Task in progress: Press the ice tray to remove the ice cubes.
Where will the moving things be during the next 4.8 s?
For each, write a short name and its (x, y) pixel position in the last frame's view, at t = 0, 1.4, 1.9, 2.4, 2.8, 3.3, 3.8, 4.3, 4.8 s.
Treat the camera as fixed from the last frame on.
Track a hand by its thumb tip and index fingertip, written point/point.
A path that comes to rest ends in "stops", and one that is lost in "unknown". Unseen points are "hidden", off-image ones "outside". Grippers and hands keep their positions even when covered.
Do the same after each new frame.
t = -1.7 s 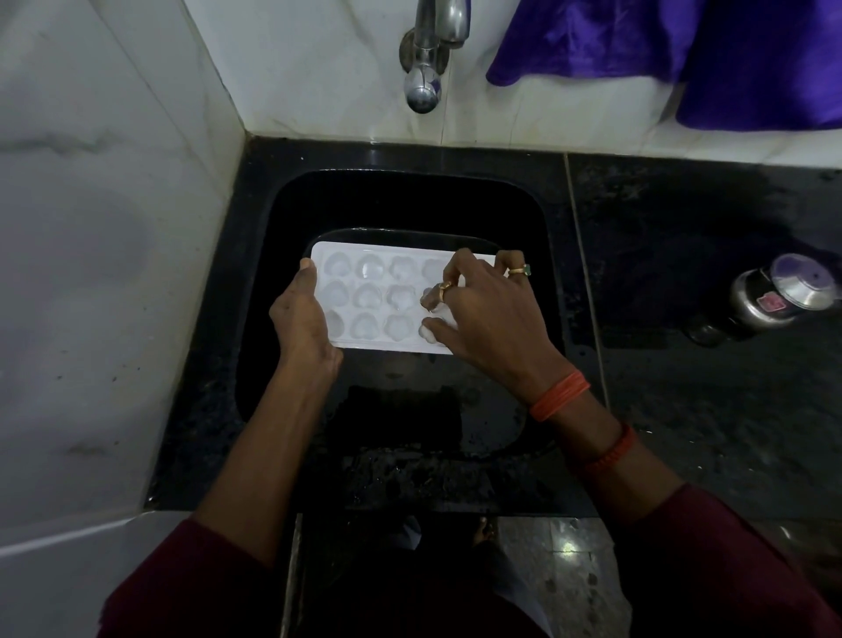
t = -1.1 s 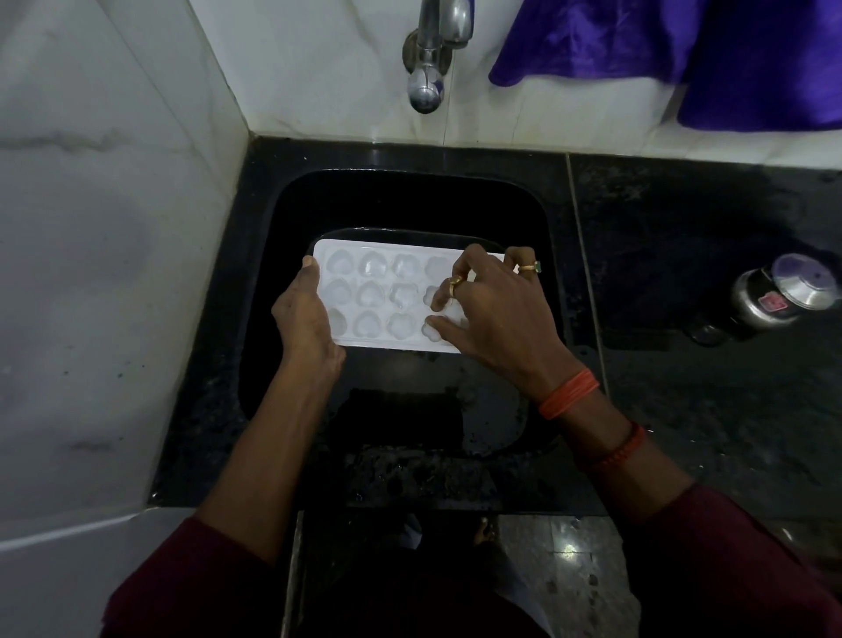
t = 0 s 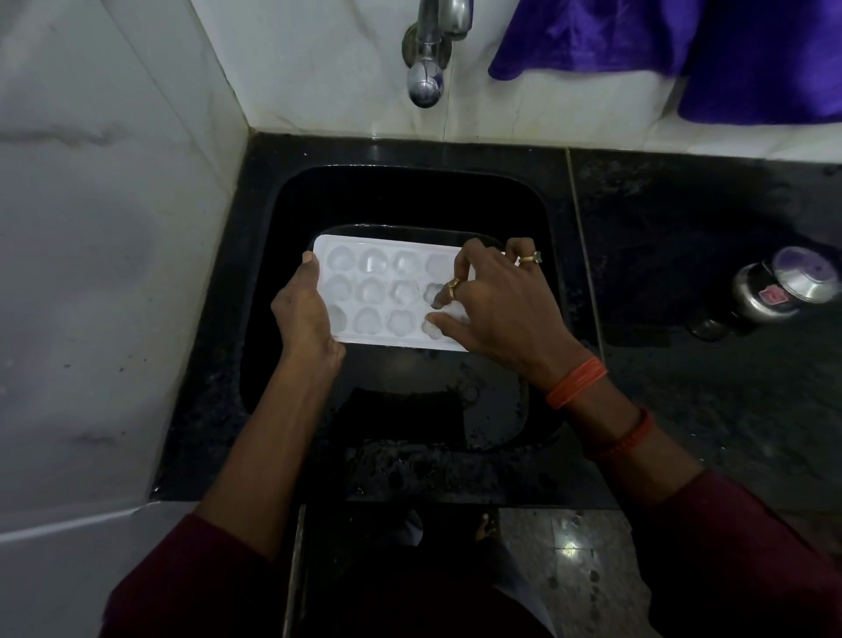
white plastic ice cube tray: (420, 295) (416, 290) (417, 288) (417, 286) (418, 278) (415, 273) (415, 273) (428, 274) (432, 277)
left hand: (315, 255)/(339, 264) (311, 254)/(333, 261) (312, 249)/(334, 258) (313, 248)/(333, 256) (314, 241)/(337, 250) (311, 234)/(334, 244) (313, 237)/(336, 247) (326, 235)/(346, 244) (329, 235)/(350, 244)
right hand: (427, 314)/(448, 297) (418, 344)/(432, 319) (422, 344)/(434, 320) (421, 344)/(432, 318) (427, 336)/(442, 311) (423, 327)/(438, 301) (422, 325)/(443, 298) (432, 317)/(453, 298) (435, 319)/(459, 298)

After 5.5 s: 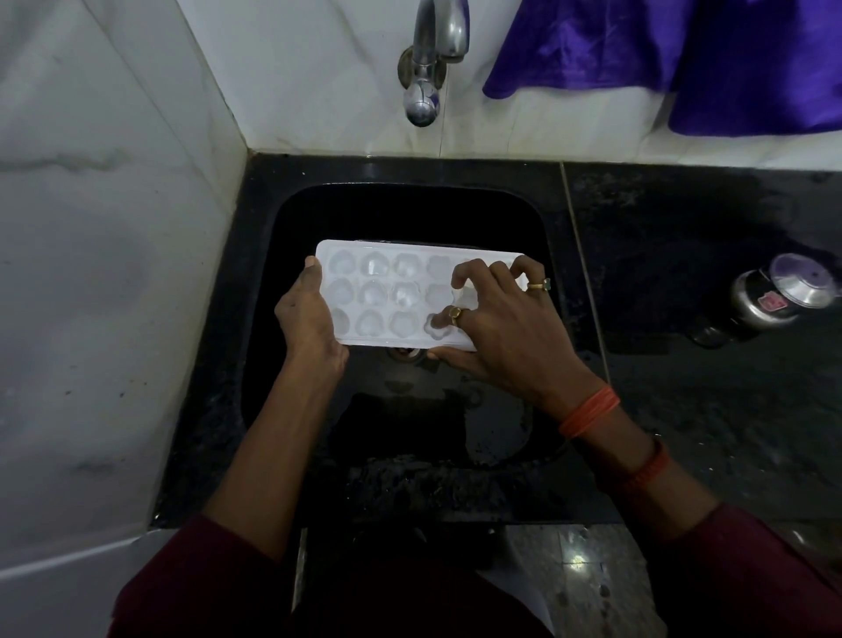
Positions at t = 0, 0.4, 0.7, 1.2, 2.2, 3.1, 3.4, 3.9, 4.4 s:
right hand: (430, 342)/(452, 316) (427, 345)/(444, 324) (431, 350)/(434, 309) (420, 349)/(422, 325) (417, 344)/(416, 328) stops

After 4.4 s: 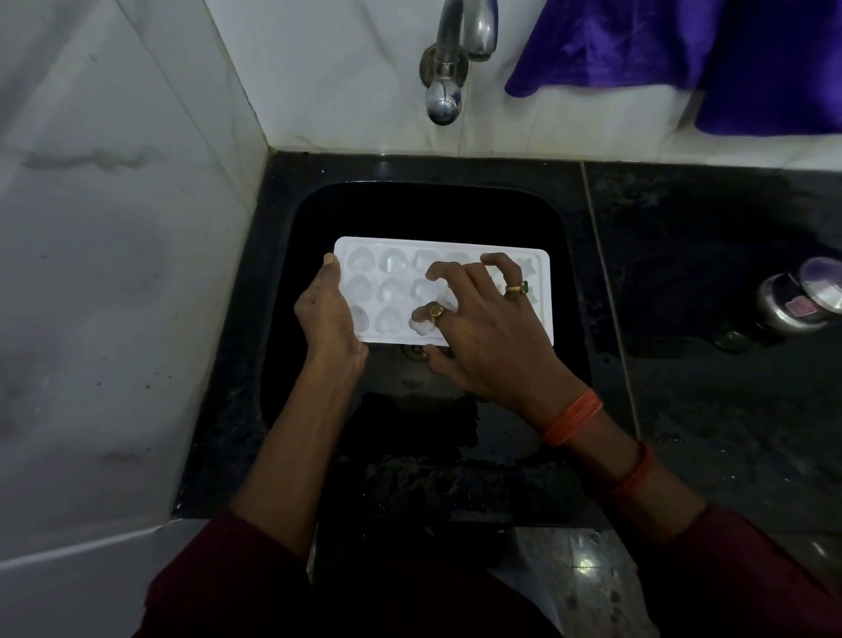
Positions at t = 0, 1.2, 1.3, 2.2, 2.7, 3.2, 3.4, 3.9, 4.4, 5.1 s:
right hand: (434, 342)/(435, 321) (406, 348)/(424, 294) (404, 349)/(423, 297) (404, 351)/(426, 298) (408, 354)/(433, 298) (407, 350)/(438, 297) (405, 348)/(436, 297) (407, 344)/(438, 299) (411, 341)/(433, 297) (403, 296)/(431, 269)

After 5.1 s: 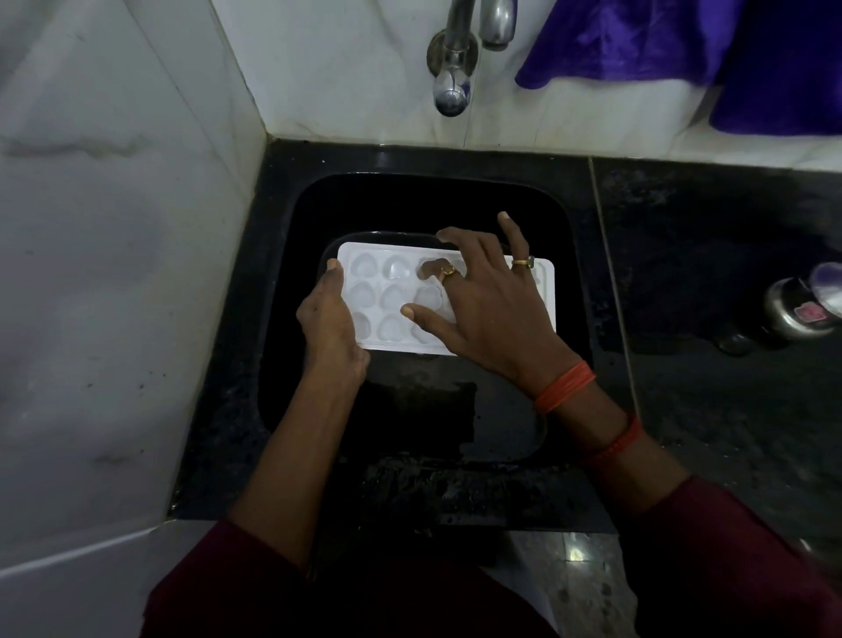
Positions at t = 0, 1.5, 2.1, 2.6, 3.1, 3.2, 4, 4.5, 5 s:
left hand: (340, 263)/(361, 272) (349, 261)/(370, 270) (351, 265)/(370, 274) (357, 263)/(378, 271) (356, 262)/(378, 272) (356, 263)/(376, 273) (356, 272)/(377, 285) (351, 267)/(372, 277) (348, 269)/(370, 279)
right hand: (409, 297)/(437, 268) (418, 302)/(447, 270) (418, 309)/(456, 270) (426, 306)/(461, 277) (426, 305)/(454, 278) (424, 306)/(453, 278) (427, 311)/(432, 278) (419, 313)/(434, 280) (412, 315)/(429, 271)

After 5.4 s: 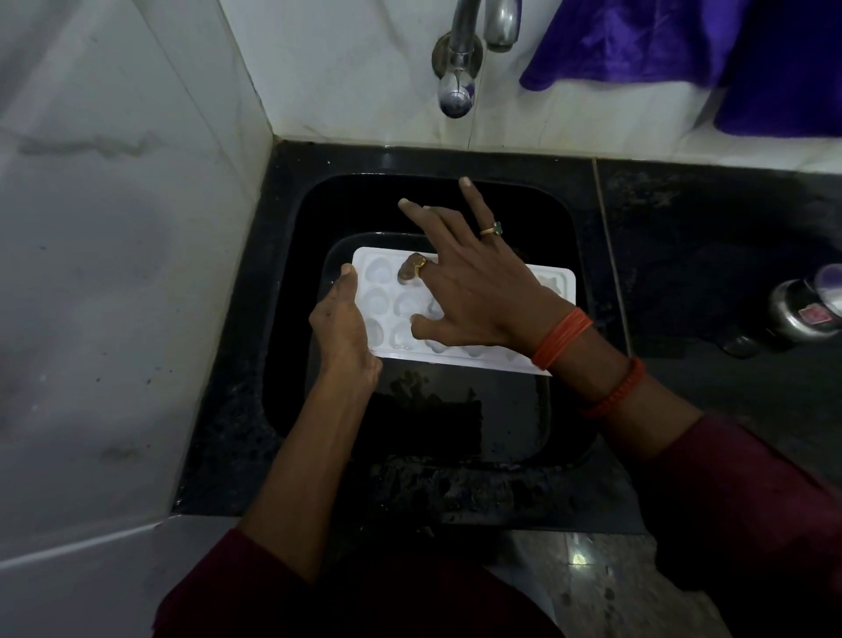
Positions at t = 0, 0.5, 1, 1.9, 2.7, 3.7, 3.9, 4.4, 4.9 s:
right hand: (412, 316)/(429, 272) (406, 320)/(418, 280) (406, 312)/(433, 273) (403, 309)/(407, 296) (413, 313)/(411, 313) (415, 307)/(426, 306) (414, 309)/(424, 308) (411, 311)/(411, 316) (393, 343)/(409, 337)

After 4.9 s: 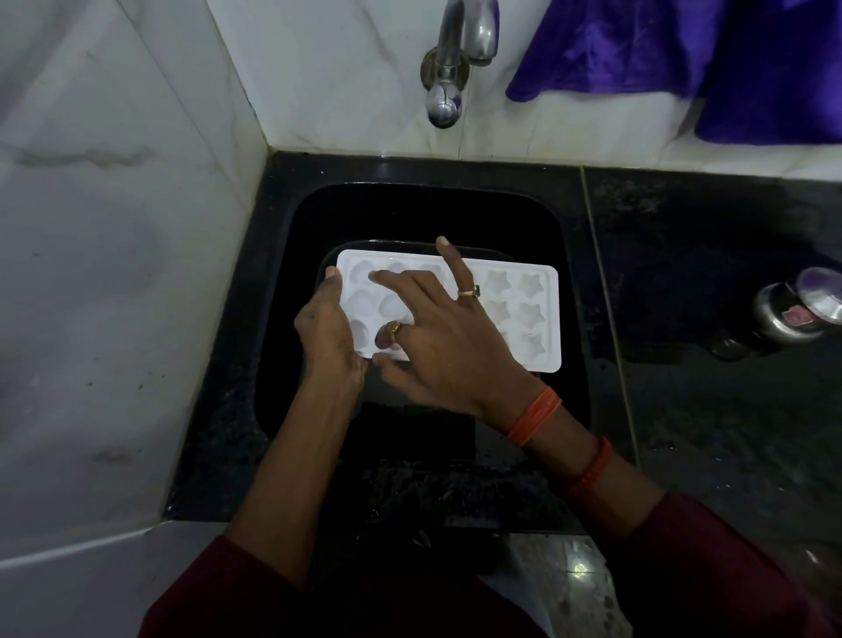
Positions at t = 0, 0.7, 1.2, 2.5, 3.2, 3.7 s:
left hand: (337, 275)/(362, 289) (342, 273)/(363, 285) (340, 274)/(362, 287) (354, 275)/(379, 286) (351, 268)/(377, 286) (349, 274)/(379, 288)
right hand: (380, 346)/(397, 341) (388, 345)/(409, 337) (391, 343)/(413, 339) (406, 351)/(393, 336) (403, 340)/(394, 332) (391, 341)/(382, 333)

